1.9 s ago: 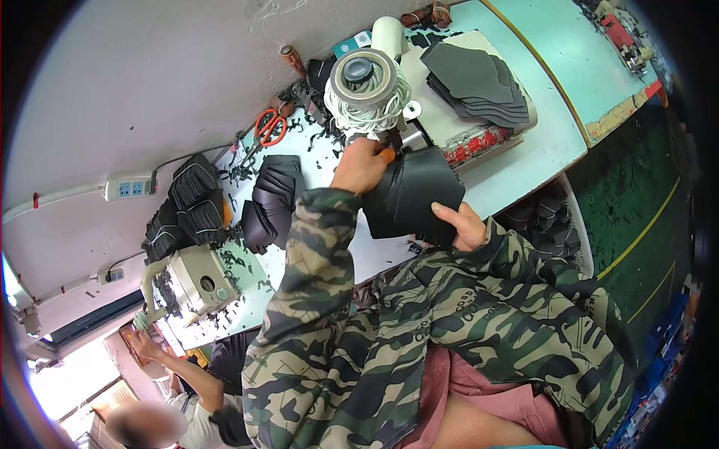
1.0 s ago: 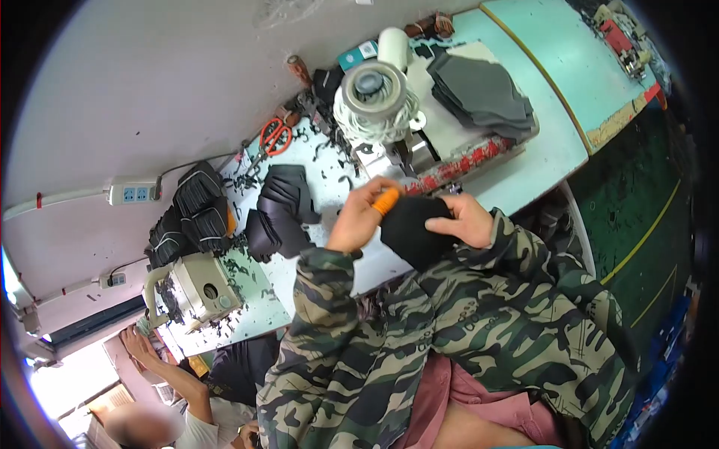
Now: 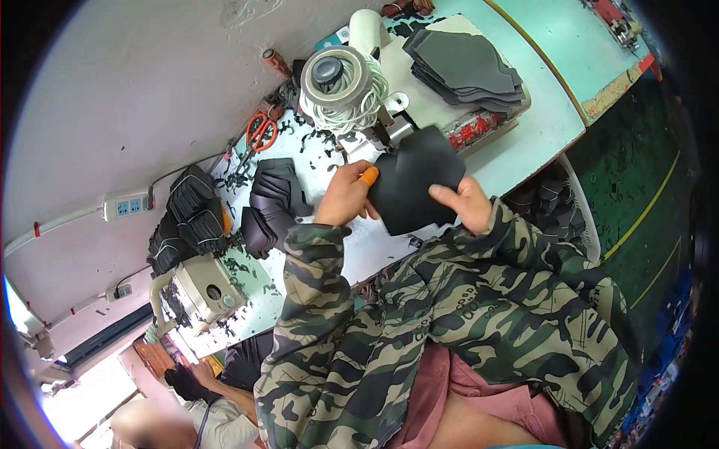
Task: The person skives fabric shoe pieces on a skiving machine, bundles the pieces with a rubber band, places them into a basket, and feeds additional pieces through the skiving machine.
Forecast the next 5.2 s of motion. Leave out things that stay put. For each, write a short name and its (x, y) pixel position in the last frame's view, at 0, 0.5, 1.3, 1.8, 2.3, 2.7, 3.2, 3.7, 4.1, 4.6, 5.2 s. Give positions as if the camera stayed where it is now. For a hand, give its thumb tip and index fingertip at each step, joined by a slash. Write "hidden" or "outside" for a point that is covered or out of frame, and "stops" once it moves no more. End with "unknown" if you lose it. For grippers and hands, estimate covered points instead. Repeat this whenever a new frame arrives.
stack of black fabric shoe pieces: (464, 70) (464, 70) (449, 66) (481, 81) (482, 70) (527, 62) (421, 241) (349, 251) (350, 240) (353, 251) (342, 244)
black fabric shoe piece: (416, 180) (415, 181) (437, 54) hidden hidden hidden hidden hidden hidden hidden hidden
left hand: (373, 171)/(383, 178) (377, 150)/(377, 158) (452, 78)/(421, 74) (485, 90)/(451, 75) (493, 90)/(459, 69) (533, 80)/(488, 58) (419, 265)/(422, 247) (333, 256)/(337, 240) (362, 259)/(335, 226) (363, 264)/(327, 234) (355, 260)/(319, 234)
right hand: (431, 190)/(420, 181) (426, 193)/(414, 187) (450, 60)/(460, 39) (492, 78)/(496, 64) (487, 64)/(490, 54) (541, 57)/(529, 49) (433, 231)/(398, 216) (366, 255)/(340, 225) (369, 247)/(340, 216) (376, 255)/(341, 232) (363, 245)/(332, 226)

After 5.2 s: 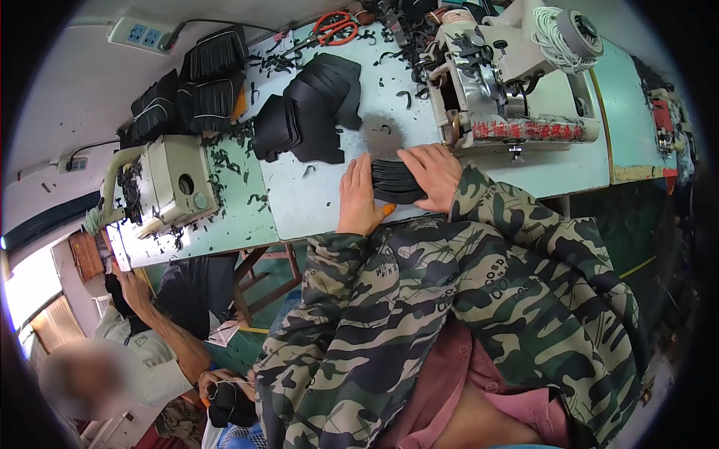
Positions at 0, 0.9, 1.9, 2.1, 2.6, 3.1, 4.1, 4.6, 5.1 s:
stack of black fabric shoe pieces: (395, 181) (314, 164) stops
cream machine cover plate: hidden (594, 101) (604, 91) (595, 80) (561, 82) (553, 73) (557, 72) (558, 74) (622, 49)
left hand: (392, 209)/(369, 158) (411, 120)/(402, 94) (580, 69)/(569, 65) (560, 42)/(561, 45) (504, 22)/(506, 29) (514, 25)/(516, 31) (506, 20)/(507, 27) (507, 21)/(508, 27) (413, 140)/(419, 117)
right hand: (417, 193)/(400, 153) (604, 112)/(608, 116) (601, 116)/(605, 106) (590, 100)/(574, 92) (573, 101)/(561, 97) (550, 89)/(554, 84) (568, 108)/(573, 84) (559, 114)/(568, 87) (539, 174)/(530, 148)

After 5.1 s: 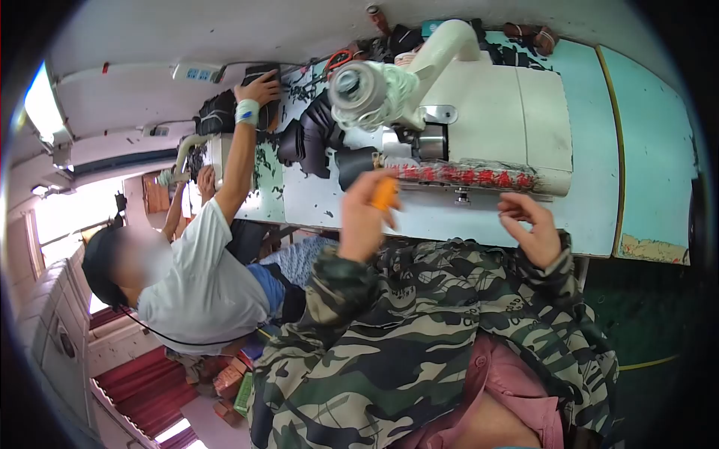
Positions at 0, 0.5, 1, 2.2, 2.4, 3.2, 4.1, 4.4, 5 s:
stack of black fabric shoe pieces: (356, 166) (404, 182) (424, 186) (424, 186) (424, 186) (424, 186) (428, 184) (430, 187) (511, 202)
left hand: (386, 193)/(394, 175) (405, 169)/(393, 147) (443, 128)/(447, 127) (432, 119)/(435, 115) (418, 114)/(414, 102) (432, 205)/(434, 189) (412, 178)/(415, 151) (414, 177)/(412, 154) (486, 211)/(491, 206)
right hand: (504, 221)/(503, 197) (463, 237)/(462, 221) (531, 212)/(530, 211) (512, 204)/(513, 212) (588, 187)/(589, 184) (585, 65)/(583, 64) (512, 206)/(512, 212) (514, 201)/(515, 203) (510, 232)/(503, 201)

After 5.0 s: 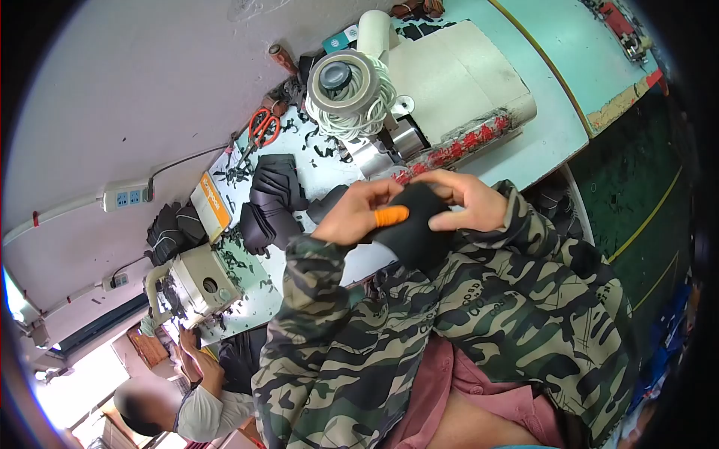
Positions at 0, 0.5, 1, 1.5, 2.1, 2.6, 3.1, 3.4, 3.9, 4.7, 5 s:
black fabric shoe piece: (413, 226) (409, 213) (391, 194) (431, 194) (380, 207) (469, 65) (481, 72) stops
black fabric shoe piece: hidden hidden hidden hidden hidden hidden hidden (359, 223) (395, 196) (385, 214) (381, 209)
left hand: (402, 214)/(406, 206) (382, 203)/(389, 205) (368, 171)/(366, 173) (398, 189)/(417, 191) (374, 180)/(377, 178) (328, 205)/(322, 189) (330, 219)/(325, 203) (347, 230)/(345, 217) (368, 174)/(369, 180) (376, 180)/(379, 187) (381, 172)/(381, 182)
right hand: (433, 222)/(414, 195) (425, 204)/(413, 183) (416, 197)/(404, 178) (452, 203)/(442, 181) (412, 227)/(401, 199) (498, 93)/(489, 76) (439, 209)/(430, 199) (431, 234)/(418, 223) (417, 195)/(404, 178) (418, 241)/(404, 215) (413, 245)/(402, 213)

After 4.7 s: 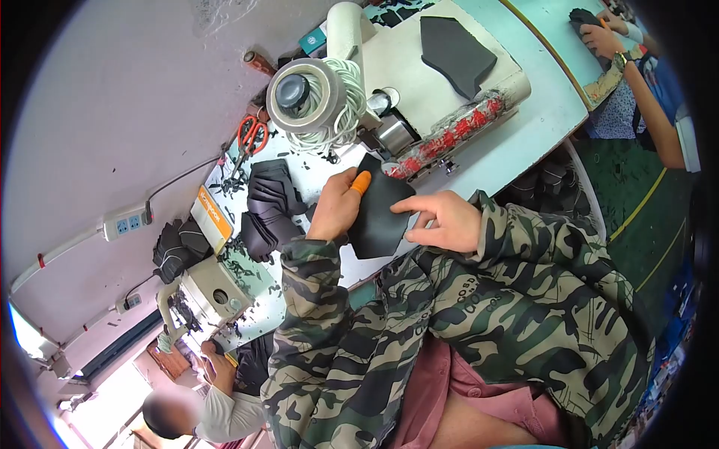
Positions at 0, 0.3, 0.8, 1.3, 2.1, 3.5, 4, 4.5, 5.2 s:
black fabric shoe piece: (377, 211) (371, 207) (420, 115) (466, 47) (466, 47) hidden hidden hidden hidden
black fabric shoe piece: hidden hidden hidden (358, 223) (411, 139) (455, 45) stops
black fabric shoe piece: hidden hidden hidden hidden hidden (354, 218) (387, 211) (401, 177) (377, 214)
left hand: (365, 177)/(369, 183) (368, 169)/(370, 178) (332, 157)/(334, 158) (337, 224)/(329, 213) (370, 158)/(367, 158) (335, 221)/(323, 206) (358, 202)/(361, 203) (365, 156)/(362, 163) (361, 191)/(365, 201)
right hand: (412, 236)/(395, 211) (405, 241)/(392, 210) (453, 108)/(443, 87) (444, 194)/(429, 181) (431, 141)/(419, 125) (489, 76)/(474, 56) (418, 219)/(400, 206) (425, 191)/(407, 170) (410, 229)/(392, 208)

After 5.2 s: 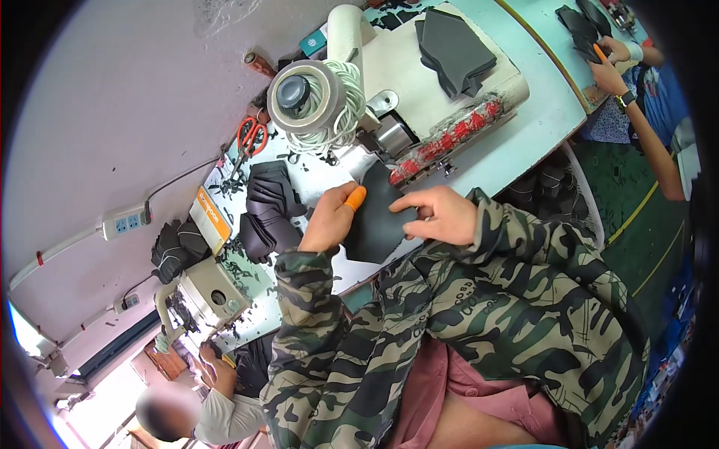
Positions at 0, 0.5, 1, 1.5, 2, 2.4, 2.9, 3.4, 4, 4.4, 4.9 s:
black fabric shoe piece: (375, 216) (395, 172) (452, 47) (460, 48) (460, 48) (460, 48) (460, 48) (460, 48) hidden hidden hidden
black fabric shoe piece: hidden hidden (356, 220) (371, 238) (388, 193) (418, 149) (371, 208) (410, 158) (462, 47) stops
black fabric shoe piece: hidden hidden hidden hidden hidden hidden hidden hidden (358, 221) (388, 210) (404, 172)
left hand: (360, 193)/(364, 202) (366, 153)/(364, 159) (335, 221)/(325, 211) (359, 235)/(356, 234) (358, 174)/(357, 182) (393, 185)/(397, 200) (354, 187)/(354, 194) (360, 165)/(370, 169) (336, 217)/(328, 209) (356, 201)/(358, 207) (365, 153)/(363, 158)
right hand: (409, 230)/(390, 210) (424, 172)/(423, 153) (494, 76)/(472, 56) (424, 231)/(404, 224) (410, 204)/(395, 184) (442, 150)/(425, 131) (400, 221)/(391, 196) (432, 162)/(424, 142) (446, 157)/(434, 142) (410, 207)/(395, 193) (428, 186)/(413, 166)

